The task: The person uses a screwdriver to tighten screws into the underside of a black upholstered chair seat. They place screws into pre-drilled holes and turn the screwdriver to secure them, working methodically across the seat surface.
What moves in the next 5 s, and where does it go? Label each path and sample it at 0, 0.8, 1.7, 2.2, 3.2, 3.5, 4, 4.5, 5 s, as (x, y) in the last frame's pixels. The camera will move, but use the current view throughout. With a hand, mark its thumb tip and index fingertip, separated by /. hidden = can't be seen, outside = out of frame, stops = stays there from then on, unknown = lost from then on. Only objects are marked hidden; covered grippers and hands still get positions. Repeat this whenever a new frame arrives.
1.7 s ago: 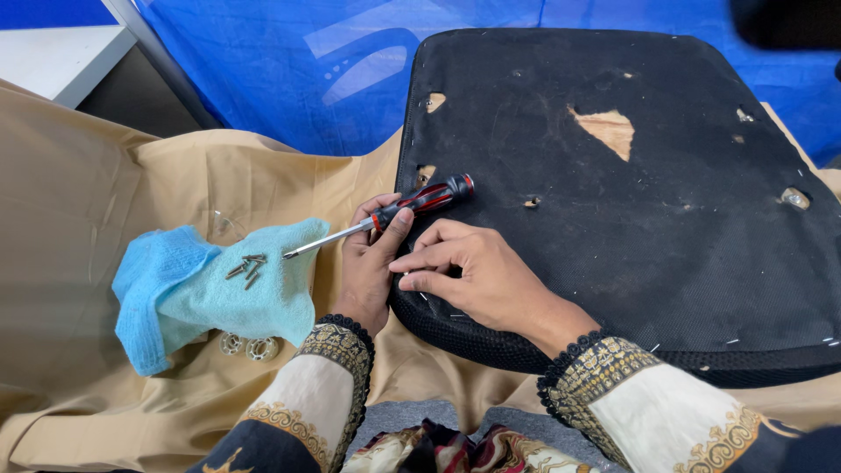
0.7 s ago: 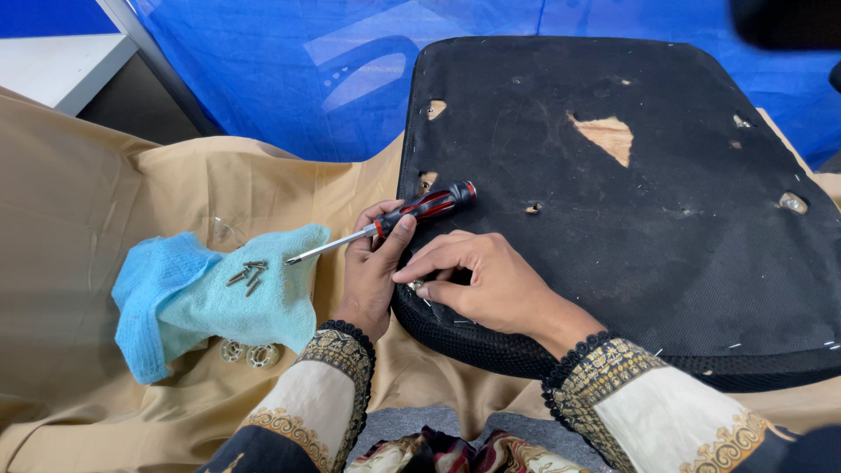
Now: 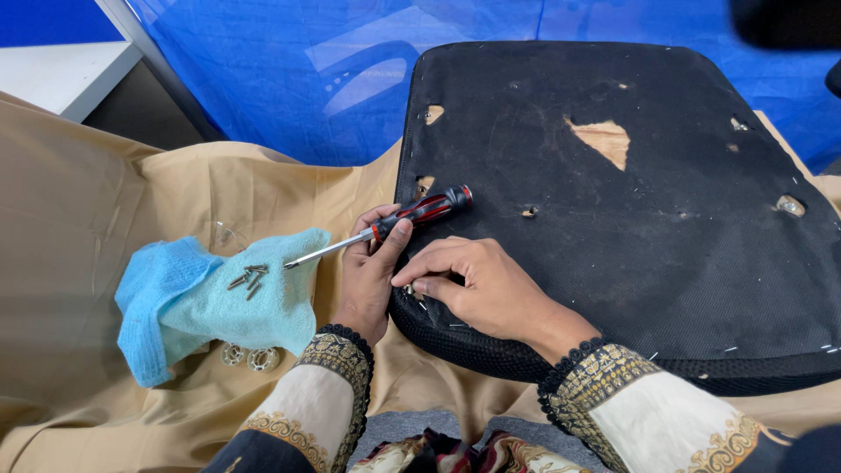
right hand: (414, 288)/(396, 280) (407, 294)/(395, 282) (400, 299)/(418, 287) (406, 296)/(394, 282) (408, 298)/(392, 284) (412, 293)/(391, 272) (407, 296)/(392, 285) (406, 293)/(390, 279) (407, 290)/(389, 278)

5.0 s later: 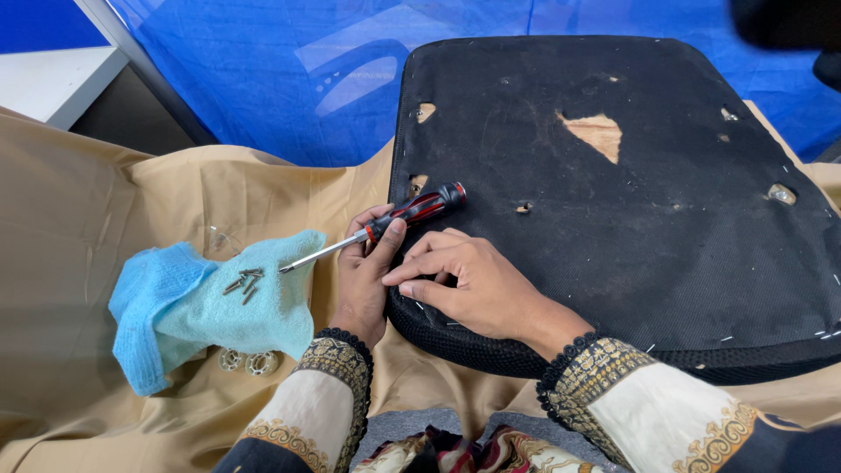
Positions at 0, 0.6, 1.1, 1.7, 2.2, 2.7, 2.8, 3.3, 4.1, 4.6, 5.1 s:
right hand: (403, 291)/(385, 279) (404, 289)/(388, 276) (404, 285)/(388, 271) (401, 294)/(396, 281) (403, 293)/(387, 285) (407, 288)/(381, 257) (409, 287)/(384, 262) (407, 289)/(387, 273) (402, 293)/(384, 284) stops

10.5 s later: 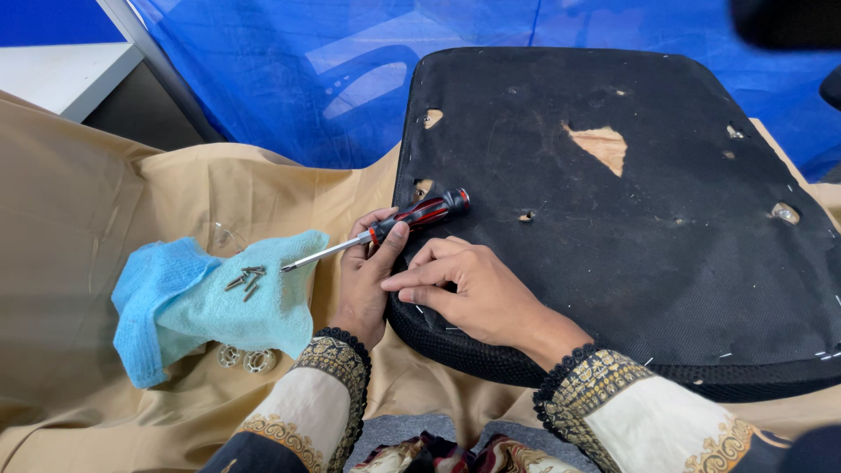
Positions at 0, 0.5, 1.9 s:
right hand: (403, 297)/(385, 284) (402, 297)/(383, 286) (433, 244)/(420, 227)

